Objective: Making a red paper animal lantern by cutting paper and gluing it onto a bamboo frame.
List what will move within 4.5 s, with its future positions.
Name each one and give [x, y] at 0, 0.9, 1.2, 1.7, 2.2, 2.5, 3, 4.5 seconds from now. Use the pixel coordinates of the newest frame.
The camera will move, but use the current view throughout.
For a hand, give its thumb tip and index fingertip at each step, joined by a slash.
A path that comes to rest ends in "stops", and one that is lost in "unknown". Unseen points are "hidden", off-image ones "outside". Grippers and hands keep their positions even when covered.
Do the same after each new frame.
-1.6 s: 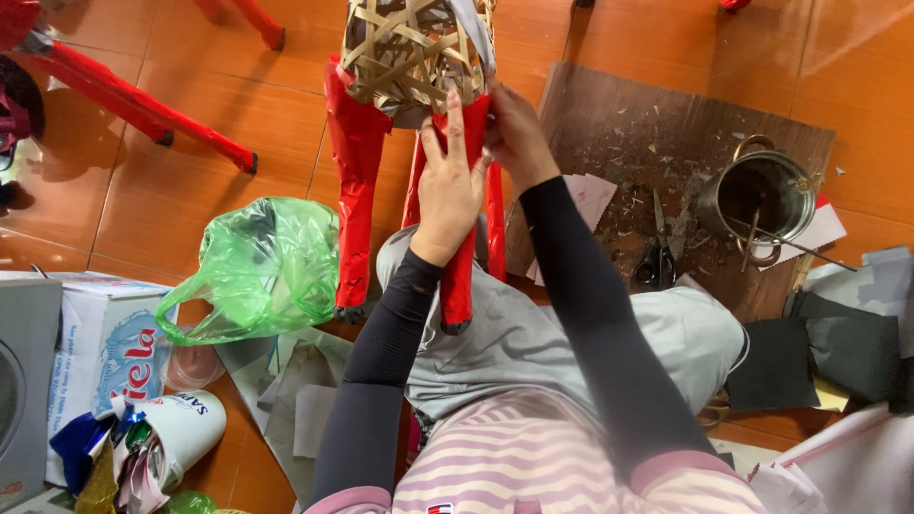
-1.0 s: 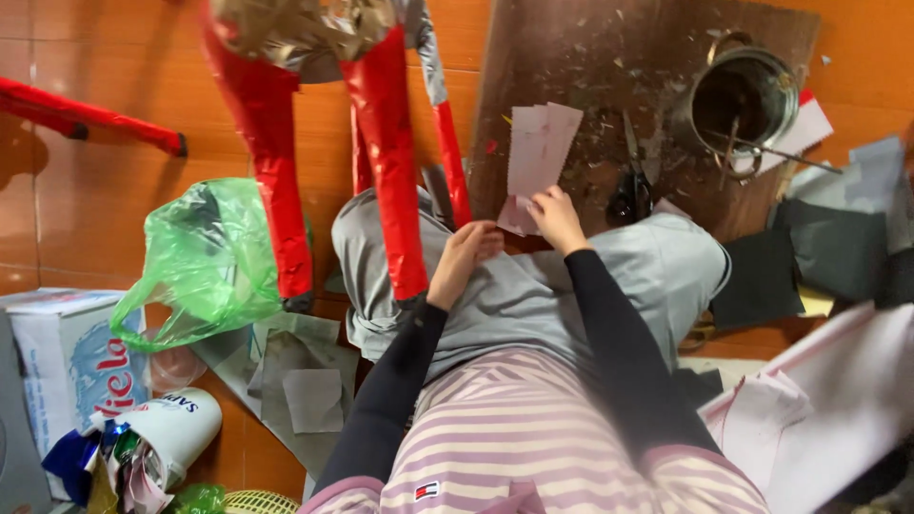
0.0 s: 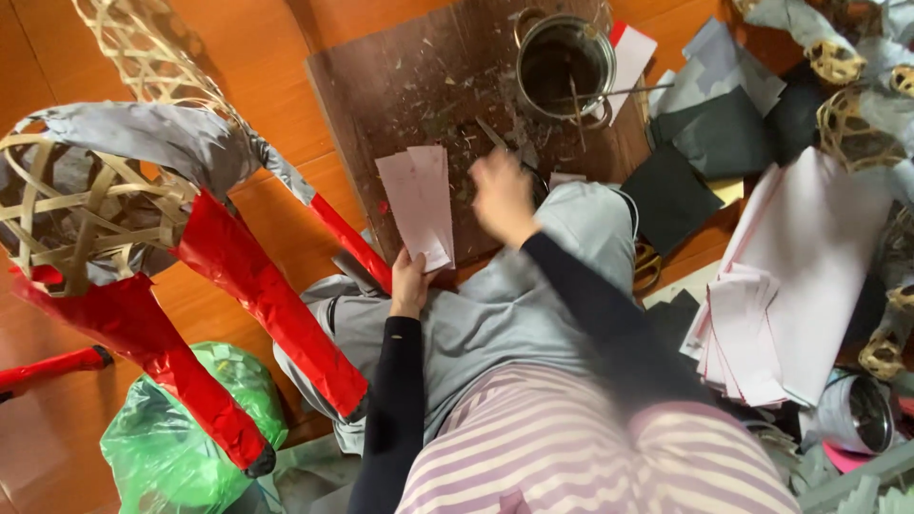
thin glue brush: [577, 110] [523, 120] [439, 202] [442, 243] [491, 293] [428, 203] [469, 162] [563, 136]
red paper strip with pale back: [410, 210] [412, 220] [409, 227] [408, 228] [410, 221] [412, 224] [411, 229] [379, 251]
left hand: [423, 253]/[422, 235] [414, 251]/[424, 244] [418, 257]/[426, 248] [422, 265]/[426, 254] [418, 259]/[425, 252] [420, 260]/[430, 251] [420, 263]/[428, 255] [372, 259]/[355, 243]
right hand: [482, 191]/[479, 169] [530, 164]/[512, 173] [461, 229]/[452, 207] [469, 273]/[451, 257] [515, 324]/[490, 301] [456, 245]/[435, 224] [473, 196]/[469, 178] [423, 266]/[411, 266]

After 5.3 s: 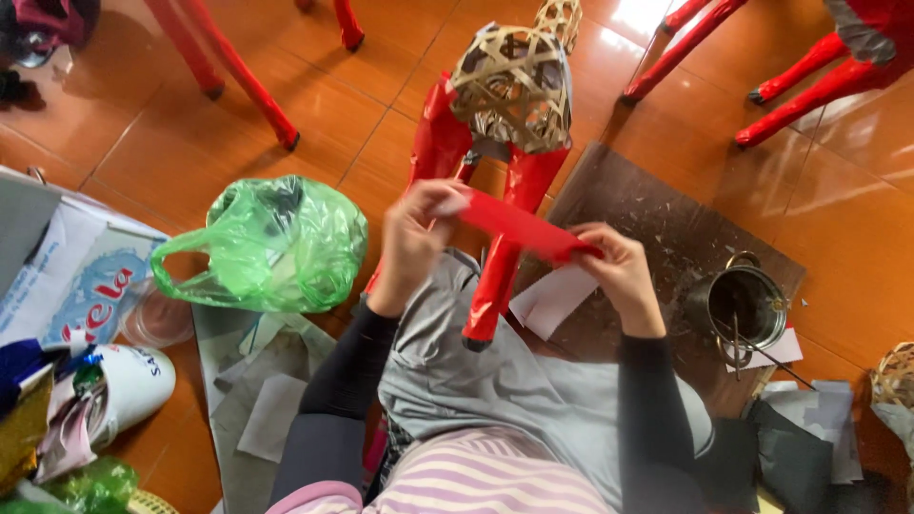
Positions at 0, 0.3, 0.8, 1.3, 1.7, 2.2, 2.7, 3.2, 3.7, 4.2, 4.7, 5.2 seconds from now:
bamboo animal frame with red legs: [503, 128] [503, 128] [509, 109] [507, 105] [506, 105] [511, 104] [520, 99] [520, 102] [500, 109] stops
thin glue brush: [737, 343] [737, 343] [737, 343] [737, 343] [737, 343] [737, 343] [737, 343] [737, 343] [737, 343] [737, 343] [737, 343] [726, 292]
red paper strip with pale back: [517, 226] [500, 128] [509, 117] [508, 113] [507, 113] [510, 113] [516, 111] [513, 115] [493, 103] stops
red paper strip with pale back: [557, 297] [557, 297] [557, 297] [557, 297] [557, 297] [557, 297] [557, 297] [557, 297] [589, 259] [601, 257] [599, 262] [591, 256]
left hand: [456, 216]/[460, 197] [414, 104]/[420, 103] [427, 94]/[432, 97] [420, 86]/[427, 92] [422, 71]/[456, 89] [432, 81]/[464, 100] [436, 78]/[469, 95] [430, 91]/[461, 109] [345, 237]/[354, 235] [542, 266]/[548, 282] [549, 279]/[555, 281] [540, 280]/[547, 272]
right hand: [573, 256]/[572, 245] [580, 146]/[575, 142] [593, 136]/[574, 144] [583, 131]/[565, 126] [582, 130]/[561, 136] [582, 128]/[527, 134] [585, 146]/[555, 127] [577, 150]/[564, 130] [561, 290]/[565, 289] [553, 286]/[558, 286] [601, 302]/[620, 298] [702, 323]/[711, 317]

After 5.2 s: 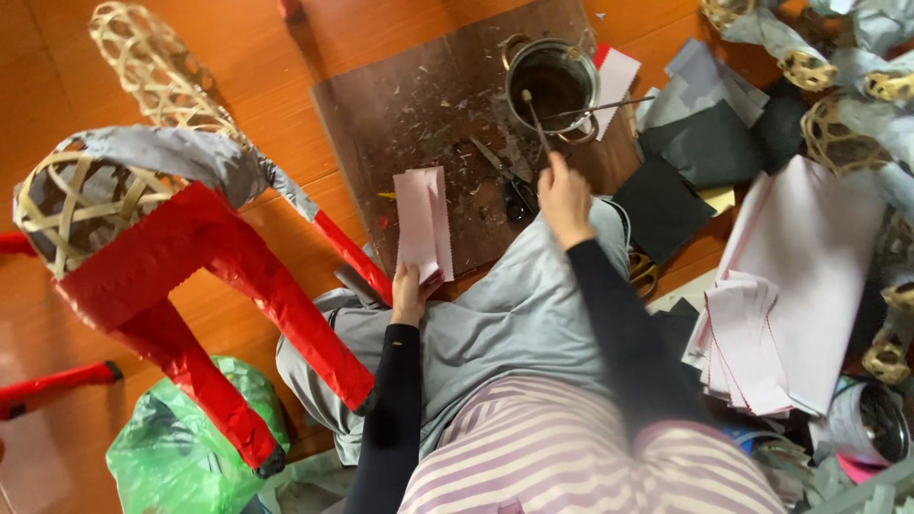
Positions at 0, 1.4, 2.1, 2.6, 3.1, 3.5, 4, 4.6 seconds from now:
thin glue brush: [538, 126] [467, 282] [468, 242] [460, 189] [571, 128] stops
red paper strip with pale back: [416, 224] [430, 230] [433, 228] [433, 232] [421, 234] [424, 226] [432, 227] [339, 298]
left hand: [417, 267]/[417, 252] [435, 275]/[441, 263] [428, 270]/[436, 263] [429, 273]/[437, 269] [413, 261]/[430, 250] [424, 264]/[431, 251] [437, 262]/[390, 239] [280, 359]/[259, 350]
right hand: [545, 171]/[549, 156] [497, 310]/[479, 295] [502, 284]/[479, 263] [480, 223]/[473, 210] [470, 216]/[458, 201] [434, 202]/[426, 194] [458, 211]/[454, 211] [396, 271]/[384, 265]

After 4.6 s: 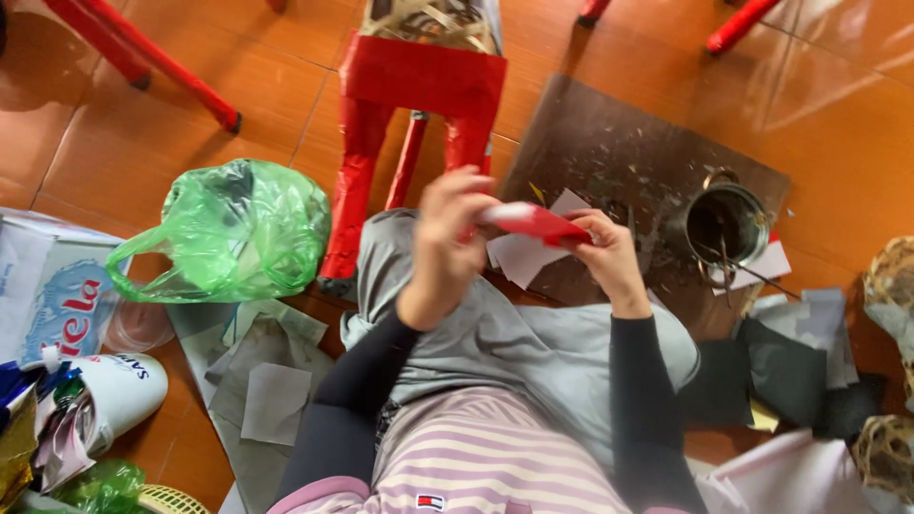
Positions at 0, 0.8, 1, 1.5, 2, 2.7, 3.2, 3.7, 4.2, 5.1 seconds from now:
bamboo animal frame with red legs: [426, 79] [443, 64] [445, 60] [449, 61] [449, 62] [448, 57] [440, 56] [437, 54] [439, 73] [439, 73]
thin glue brush: [725, 267] [725, 267] [725, 267] [725, 267] [725, 267] [725, 267] [725, 267] [725, 267] [725, 267] [686, 240]
red paper strip with pale back: [536, 223] [448, 27] [448, 25] [454, 31] [456, 31] [453, 27] [443, 27] [440, 29] [442, 47] [442, 47]
left hand: [484, 224]/[494, 205] [358, 28]/outside [357, 29]/outside [359, 39]/outside [365, 35]/[388, 17] [360, 53]/[393, 64] [351, 54]/[381, 62] [348, 51]/[380, 60] [329, 226]/[338, 238] [539, 249]/[535, 239]
right hand: [566, 242]/[564, 229] [538, 45]/[518, 60] [538, 47]/[519, 62] [539, 53]/[523, 73] [534, 61]/[547, 24] [537, 65]/[528, 31] [531, 64]/[527, 29] [515, 85]/[513, 58] [597, 250]/[596, 239] [680, 261]/[684, 249]

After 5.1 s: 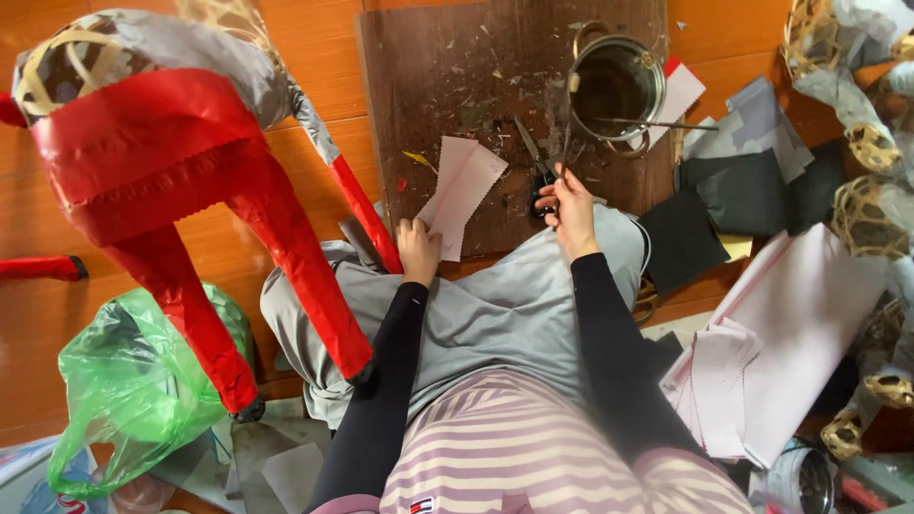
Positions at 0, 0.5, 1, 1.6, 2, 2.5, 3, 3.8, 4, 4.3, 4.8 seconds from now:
thin glue brush: [563, 146] [470, 179] [436, 193] [456, 253] [485, 287] [427, 167] [584, 123] [599, 145] stops
red paper strip with pale back: [454, 197] [436, 211] [428, 199] [430, 198] [434, 196] [430, 193] [413, 209] [313, 266] [131, 165] [105, 97] [125, 96]
left hand: [437, 233]/[426, 226] [436, 230]/[439, 220] [436, 231]/[441, 222] [435, 236]/[447, 231] [435, 232]/[448, 227] [436, 240]/[441, 236] [422, 261]/[425, 234] [260, 309]/[239, 308] [37, 224]/outside [1, 141]/outside [33, 141]/[23, 100]
right hand: [560, 180]/[559, 163] [513, 207]/[502, 195] [476, 219]/[464, 202] [499, 284]/[485, 268] [518, 313]/[503, 294] [462, 208]/[446, 187] [580, 162]/[575, 152] [401, 201]/[386, 192] [280, 99]/[263, 101] [236, 58]/[241, 79] [237, 63]/[240, 64]

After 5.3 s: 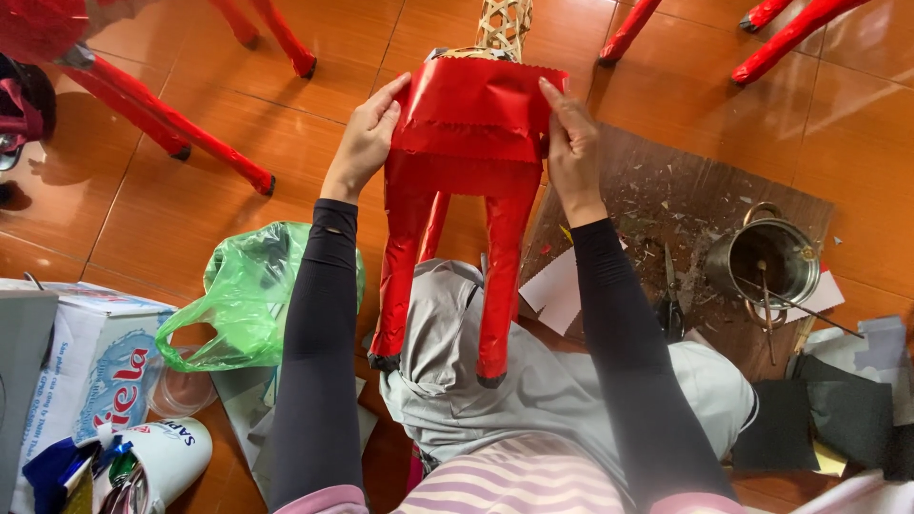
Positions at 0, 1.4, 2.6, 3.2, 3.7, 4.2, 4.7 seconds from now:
bamboo animal frame with red legs: [471, 143] [461, 111] [447, 131] [460, 110] stops
thin glue brush: [767, 313] [767, 313] [767, 313] [767, 313] [783, 282] [792, 291] [585, 254]
red paper strip with pale back: [480, 94] [461, 62] hidden hidden hidden hidden hidden
red paper strip with pale back: [557, 293] [557, 293] [582, 247] [585, 250] [585, 259] [565, 250] [551, 255]
left hand: [398, 100]/[409, 75] [406, 273]/[393, 217] [423, 208]/[410, 193] [550, 261]/[554, 271] [563, 283]/[551, 281] [548, 280]/[555, 269] [543, 286]/[550, 278]
right hand: [552, 111]/[547, 80] [499, 305]/[515, 216] [522, 260]/[533, 244] [547, 294]/[542, 291] [779, 317]/[786, 306] [765, 314]/[757, 308] [611, 292]/[605, 269]

